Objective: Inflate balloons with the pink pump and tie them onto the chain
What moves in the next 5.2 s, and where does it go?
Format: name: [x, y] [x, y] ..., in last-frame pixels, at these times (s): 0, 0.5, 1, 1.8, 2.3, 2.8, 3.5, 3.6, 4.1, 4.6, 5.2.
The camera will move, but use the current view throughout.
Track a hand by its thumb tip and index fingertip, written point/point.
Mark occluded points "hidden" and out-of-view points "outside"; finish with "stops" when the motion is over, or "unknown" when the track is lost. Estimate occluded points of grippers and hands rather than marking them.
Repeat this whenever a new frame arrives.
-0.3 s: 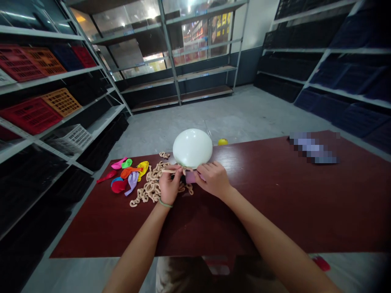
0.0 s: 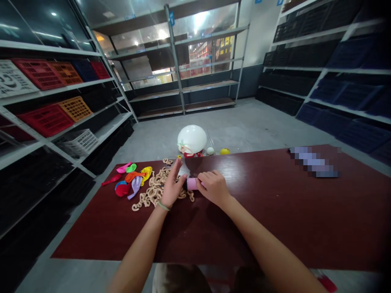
pink balloon pump: [195, 184] [195, 184] [195, 184] [195, 184] [204, 179] [203, 177] [202, 179] [202, 179] [201, 178] [200, 179] [186, 185]
uninflated lavender balloon: [136, 186] [136, 186] [136, 186] [137, 185] [158, 160] [157, 168] [159, 168] [160, 168] [165, 168] [168, 166] [144, 175]
left hand: [186, 175]/[181, 160] [169, 170]/[172, 167] [133, 196]/[132, 192] [135, 183]/[138, 184] [153, 162]/[156, 161] [160, 166]/[159, 163] [166, 166]/[164, 163] [167, 166]/[165, 162] [171, 167]/[168, 161] [173, 167]/[177, 163] [148, 167]/[155, 169]
right hand: [199, 178]/[202, 184] [193, 184]/[191, 182] [183, 198]/[177, 195] [199, 188]/[194, 174] [213, 184]/[210, 174] [214, 184]/[212, 173] [212, 186]/[211, 175] [212, 187]/[210, 175] [211, 187]/[210, 175] [210, 187]/[208, 175] [200, 193]/[198, 181]

